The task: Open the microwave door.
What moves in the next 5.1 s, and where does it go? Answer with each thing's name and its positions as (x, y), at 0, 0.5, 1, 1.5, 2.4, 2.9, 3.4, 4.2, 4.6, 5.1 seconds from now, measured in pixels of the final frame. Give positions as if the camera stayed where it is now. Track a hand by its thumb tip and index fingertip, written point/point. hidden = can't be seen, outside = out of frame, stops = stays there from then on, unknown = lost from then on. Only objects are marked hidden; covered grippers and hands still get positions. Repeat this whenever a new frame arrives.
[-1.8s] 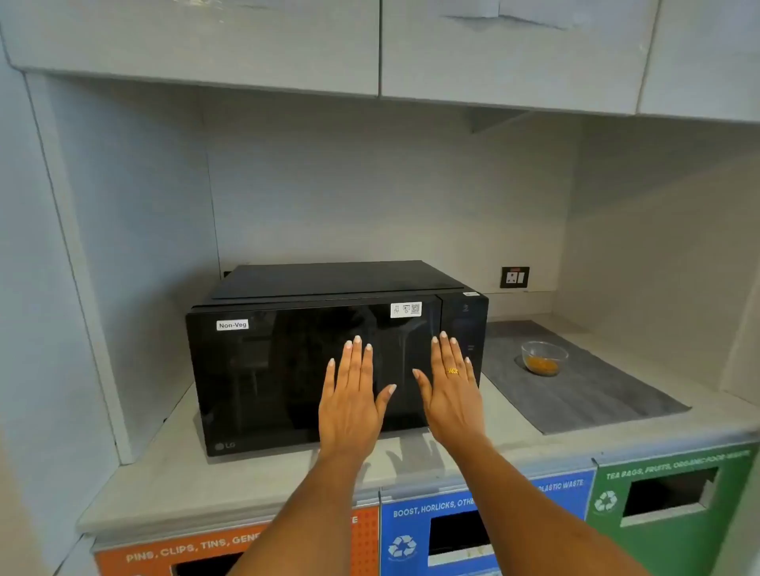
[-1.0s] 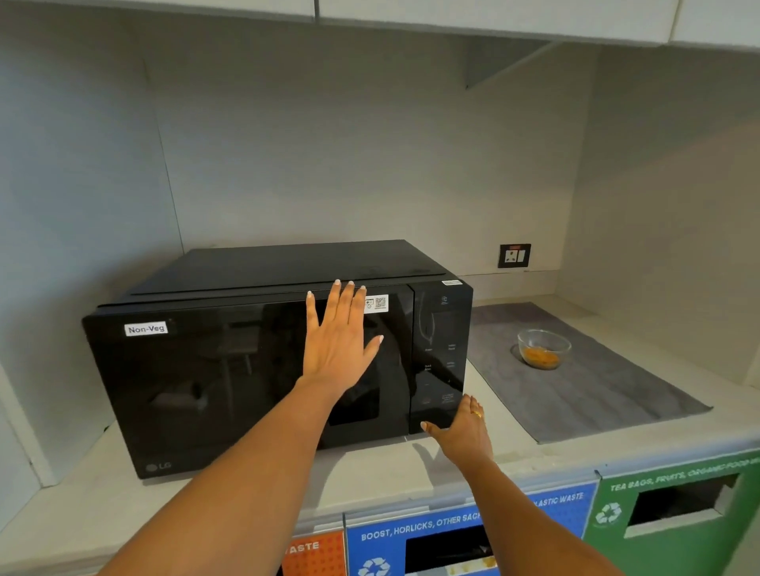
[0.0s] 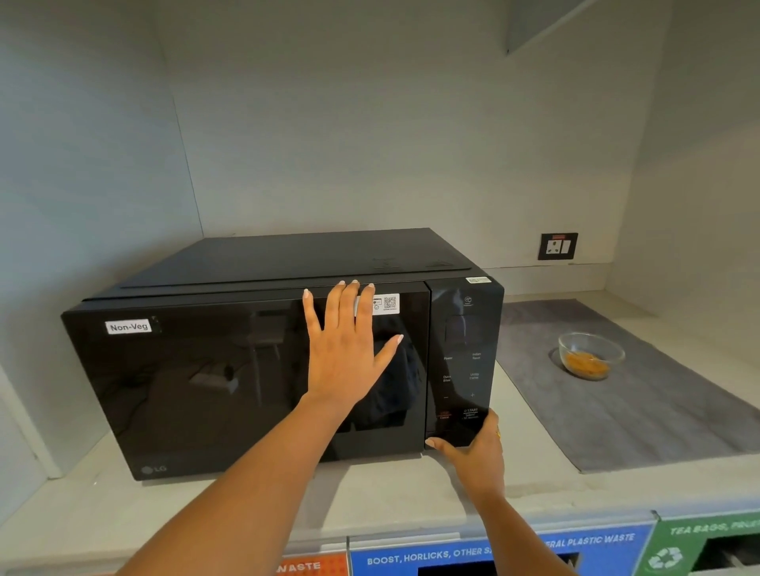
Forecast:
black microwave door: (259, 378) (263, 387) (262, 393) (265, 403) (242, 467) (149, 530) (67, 505) (87, 486) (84, 490) (16, 485)
left hand: (394, 331)/(357, 290) (399, 336)/(361, 297) (394, 341)/(363, 303) (384, 352)/(359, 319) outside/(223, 426) unknown
right hand: (429, 438)/(469, 408) (427, 433)/(469, 414) (431, 434)/(472, 413) (436, 440)/(473, 415) (355, 546)/outside outside outside outside outside outside

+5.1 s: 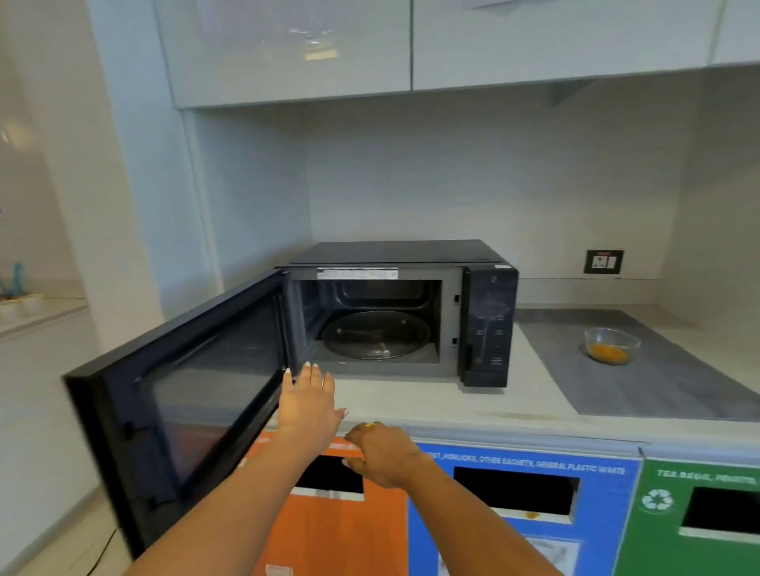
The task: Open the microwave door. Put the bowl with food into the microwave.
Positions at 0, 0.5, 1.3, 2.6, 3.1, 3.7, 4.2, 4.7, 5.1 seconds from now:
glass bowl of orange food: (610, 346) (610, 346) (610, 346) (616, 345) (624, 354) (601, 380) (539, 393) (438, 390) (386, 377)
left hand: (347, 401)/(328, 362) (529, 412)/(508, 376) (617, 368)/(587, 349) (630, 361)/(597, 340) (647, 376)/(608, 350) (621, 404)/(569, 367) (558, 422)/(511, 377) (453, 416)/(415, 376) (403, 397)/(372, 367)
right hand: (347, 454)/(350, 432) (537, 413)/(535, 396) (621, 375)/(632, 364) (602, 359)/(628, 341) (605, 376)/(628, 355) (582, 407)/(621, 379) (515, 417)/(566, 386) (411, 417)/(461, 380) (363, 401)/(406, 364)

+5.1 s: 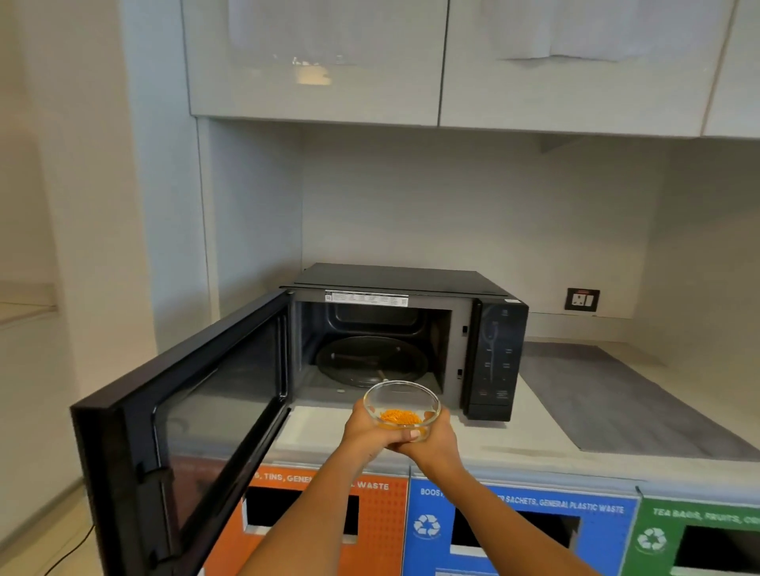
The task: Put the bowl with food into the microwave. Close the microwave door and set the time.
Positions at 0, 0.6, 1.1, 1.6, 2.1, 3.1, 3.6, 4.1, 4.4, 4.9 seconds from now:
black microwave door: (214, 428) (214, 428) (214, 428) (214, 428) (214, 428) (214, 428) (214, 428) (214, 428) (218, 426) (244, 448)
glass bowl of orange food: (401, 411) (380, 372) (378, 354) (373, 347) stops
left hand: (421, 434)/(381, 399) (398, 388)/(367, 367) (391, 367)/(368, 351) (383, 361)/(370, 347) (381, 355)/(371, 345) (364, 369)/(337, 351) (353, 383)/(332, 350) (293, 365)/(263, 318) (245, 380)/(192, 344) (303, 375)/(250, 374)
right hand: (380, 438)/(420, 398) (366, 392)/(398, 363) (365, 370)/(388, 348) (364, 365)/(379, 349) (364, 363)/(375, 349) (367, 371)/(388, 356) (307, 441)/(326, 407) (163, 554)/(187, 486) outside/(142, 490) outside/(227, 469)

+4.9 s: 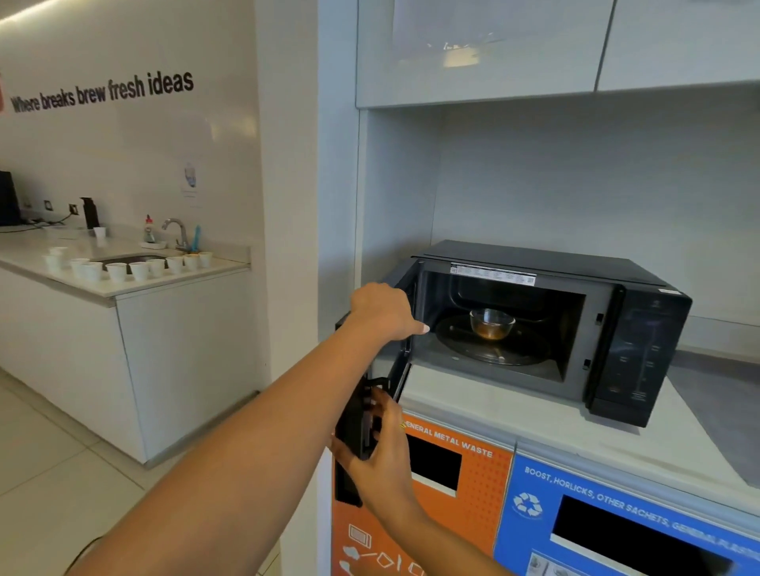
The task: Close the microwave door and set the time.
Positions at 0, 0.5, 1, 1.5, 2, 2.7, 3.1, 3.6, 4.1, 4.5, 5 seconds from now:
black microwave door: (380, 368) (451, 378) (478, 350) (481, 345) (483, 339) (485, 334) (488, 331) (491, 328) (494, 326) stops
left hand: (429, 323)/(387, 316) (570, 349)/(506, 311) (632, 357)/(593, 287) (630, 347)/(615, 277) (621, 336)/(612, 269) (617, 334)/(612, 269) (620, 333)/(614, 270) (619, 331)/(612, 267) (625, 329)/(612, 267) (633, 325)/(612, 267) (619, 328)/(610, 273)
right hand: (322, 433)/(367, 380) (483, 421)/(510, 394) (567, 396)/(588, 378) (590, 373)/(639, 358) (595, 358)/(672, 350) (595, 355)/(683, 354) (594, 359)/(683, 354) (595, 359)/(679, 362) (598, 361)/(675, 364) (598, 361)/(673, 362) (614, 369)/(678, 361)

